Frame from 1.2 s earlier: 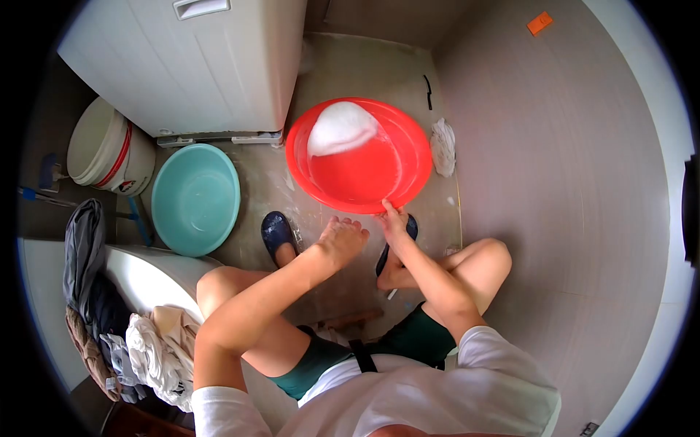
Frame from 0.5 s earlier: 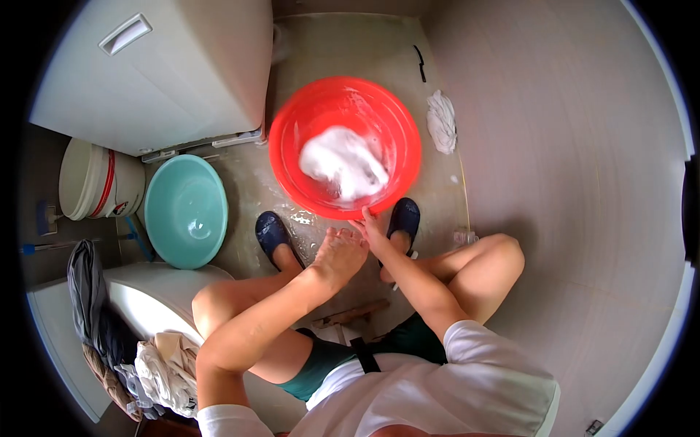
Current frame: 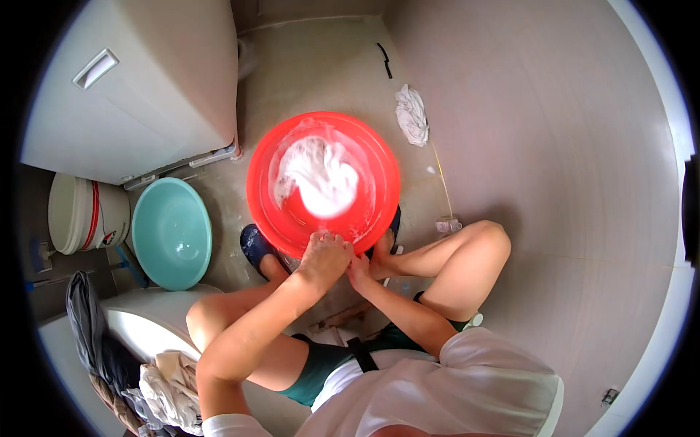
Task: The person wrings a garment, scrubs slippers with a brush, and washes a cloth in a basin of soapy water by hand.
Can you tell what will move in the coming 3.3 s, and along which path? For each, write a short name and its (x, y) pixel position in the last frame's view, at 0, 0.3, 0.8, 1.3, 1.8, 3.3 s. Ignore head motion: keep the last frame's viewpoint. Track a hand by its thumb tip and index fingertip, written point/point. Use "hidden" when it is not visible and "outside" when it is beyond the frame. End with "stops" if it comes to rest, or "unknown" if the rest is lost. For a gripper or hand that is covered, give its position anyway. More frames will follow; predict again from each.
white cloth: (411, 115) (411, 115) (411, 115) (411, 140) (391, 136) (312, 194)
left hand: (335, 260)/(339, 246) (331, 262)/(338, 247) (318, 256)/(321, 240) (319, 245)/(324, 230) (329, 256)/(333, 238) (303, 174)/(319, 174)
right hand: (350, 246)/(350, 242) (366, 218)/(367, 221) (408, 144)/(417, 134) (416, 154)/(420, 151) (432, 104)/(414, 115) (305, 213)/(305, 205)

